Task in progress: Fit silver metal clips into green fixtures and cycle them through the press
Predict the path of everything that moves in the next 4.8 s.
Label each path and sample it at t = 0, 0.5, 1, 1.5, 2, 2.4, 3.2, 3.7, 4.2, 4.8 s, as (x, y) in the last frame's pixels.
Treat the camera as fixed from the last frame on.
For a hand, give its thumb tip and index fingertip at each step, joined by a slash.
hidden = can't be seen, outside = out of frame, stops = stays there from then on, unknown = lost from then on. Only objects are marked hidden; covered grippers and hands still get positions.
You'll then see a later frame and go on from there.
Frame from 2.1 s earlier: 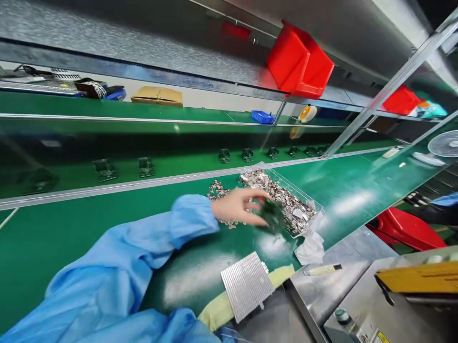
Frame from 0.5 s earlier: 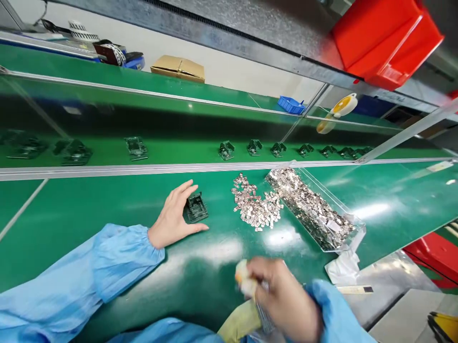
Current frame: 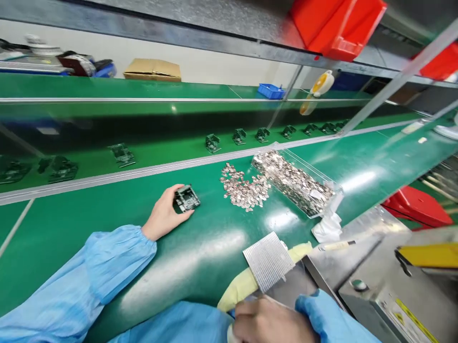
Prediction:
green plastic fixture: (186, 199) (263, 235) (277, 251) (277, 257) (275, 261) (279, 274) (288, 250) stops
left hand: (192, 209)/(184, 187) (266, 258)/(258, 227) (278, 266)/(277, 241) (275, 261)/(278, 246) (273, 264)/(275, 250) (279, 280)/(279, 261) (290, 256)/(282, 239) stops
right hand: (232, 342)/outside (320, 289)/(317, 284) (287, 269)/(286, 266) (279, 266)/(279, 261) (279, 262)/(283, 265) (283, 275)/(293, 283) (280, 277)/(277, 294) (278, 281)/(274, 293) (274, 291)/(268, 276) (291, 298)/(286, 296)

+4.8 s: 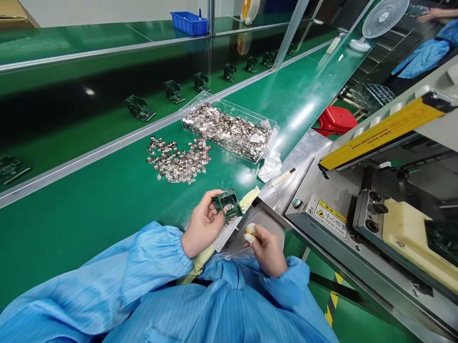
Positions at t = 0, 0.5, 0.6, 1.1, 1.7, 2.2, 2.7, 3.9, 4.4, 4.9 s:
green plastic fixture: (227, 205) (227, 206) (228, 205) (231, 206) (231, 210) (252, 223) outside hidden hidden hidden
green plastic fixture: (444, 238) (444, 238) (444, 238) (444, 238) (444, 238) (444, 238) outside (303, 223) (156, 105) (109, 114)
left hand: (232, 209)/(225, 195) (228, 209)/(224, 195) (228, 209)/(225, 194) (226, 213)/(224, 195) (229, 216)/(227, 200) (254, 231)/(250, 210) outside (308, 234)/(314, 217) (152, 117)/(141, 87) (121, 122)/(89, 103)
right hand: (251, 238)/(246, 239) (253, 220)/(251, 218) (247, 217)/(246, 214) (231, 210)/(231, 205) (231, 211)/(242, 193) (261, 250)/(272, 204) outside unknown

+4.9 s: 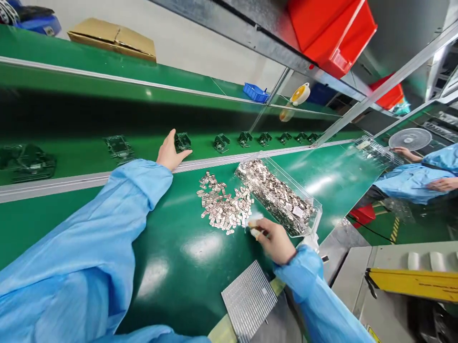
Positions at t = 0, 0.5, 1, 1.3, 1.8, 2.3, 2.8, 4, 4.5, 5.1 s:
green plastic fixture: (119, 148) (119, 148) (127, 148) (128, 145) (191, 197) (243, 270) (252, 288) outside (296, 309) (293, 303)
left hand: (190, 153)/(177, 132) (121, 175)/(92, 157) (143, 164)/(111, 139) (145, 161)/(116, 141) (201, 215)/(189, 195) (239, 282)/(235, 248) (242, 290)/(244, 265) (268, 339)/(266, 307) (279, 300)/(271, 271) (278, 298)/(270, 271)
right hand: (255, 232)/(248, 230) (248, 227)/(246, 226) (248, 232)/(252, 234) (250, 220)/(247, 219) (246, 213)/(246, 216) (258, 278)/(254, 277) (248, 289)/(258, 284) (275, 337)/(284, 323) (263, 331)/(262, 324) (294, 334)/(293, 332)

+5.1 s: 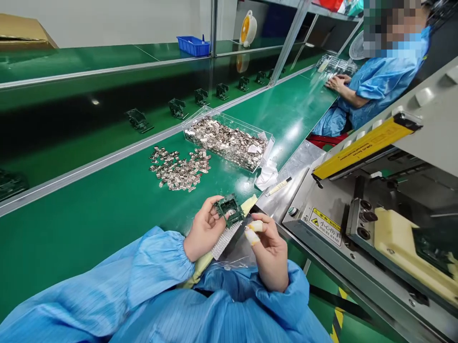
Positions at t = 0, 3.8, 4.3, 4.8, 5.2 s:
green plastic fixture: (434, 250) (79, 135) (95, 134) (112, 130) (112, 130)
green plastic fixture: (10, 184) (10, 184) (10, 184) (10, 184) (38, 163)
left hand: (230, 214)/(225, 200) (96, 136)/(59, 128) (105, 137)/(79, 125) (63, 158)/outside (44, 154)/(4, 143)

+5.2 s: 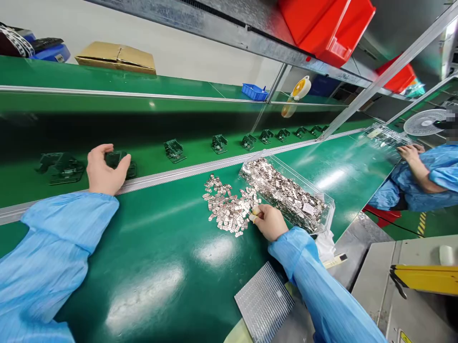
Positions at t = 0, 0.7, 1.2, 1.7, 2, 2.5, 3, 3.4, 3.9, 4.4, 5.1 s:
green plastic fixture: (120, 164) (174, 242) (266, 310) (274, 318) (275, 323) (275, 339) (275, 310) (278, 294) (279, 297) (283, 293) (276, 263)
ribbed silver metal sheet: (264, 303) (264, 303) (264, 303) (264, 303) (264, 303) (264, 303) (264, 303) (272, 322) (269, 317) (284, 341) (273, 314)
left hand: (131, 161)/(112, 146) (176, 257)/(170, 215) (274, 335)/(265, 287) (275, 342)/(275, 300) (268, 325)/(277, 303) (266, 335)/(277, 317) (272, 312)/(274, 292) (278, 297)/(269, 270) (276, 303)/(277, 281) (285, 297)/(271, 272) (282, 275)/(265, 252)
right hand: (253, 218)/(255, 220) (333, 316)/(324, 304) (287, 334)/(283, 331) (273, 328)/(272, 322) (272, 330)/(274, 320) (275, 341)/(286, 338) outside (310, 331)/(283, 324) (300, 318)/(278, 312) (296, 335)/(294, 323) (277, 337)/(267, 323)

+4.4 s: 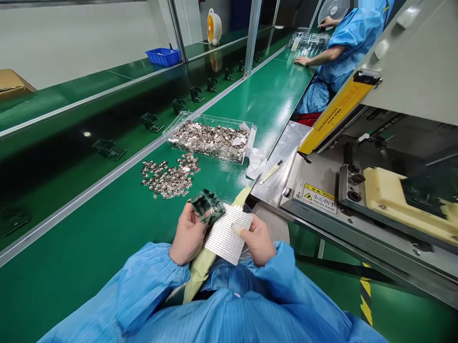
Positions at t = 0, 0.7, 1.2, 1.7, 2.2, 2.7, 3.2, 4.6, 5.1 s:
green plastic fixture: (208, 206) (190, 189) (181, 188) (216, 200) (220, 198) (195, 179) (211, 179) (226, 192) (222, 190)
ribbed silver metal sheet: (228, 233) (212, 223) (218, 209) (231, 216) (229, 221) (217, 205) (217, 208) (231, 220) (229, 222)
left hand: (211, 207)/(204, 200) (199, 195)/(191, 189) (191, 193)/(182, 183) (219, 204)/(211, 192) (223, 200)/(219, 190) (205, 185)/(196, 179) (216, 182)/(210, 173) (229, 193)/(224, 184) (224, 192)/(218, 182)
right hand: (232, 224)/(237, 220) (219, 234)/(204, 230) (222, 216)/(220, 207) (231, 224)/(232, 218) (242, 232)/(234, 240) (232, 219)/(238, 228) (222, 207)/(227, 212) (244, 212)/(243, 225) (246, 237)/(245, 234)

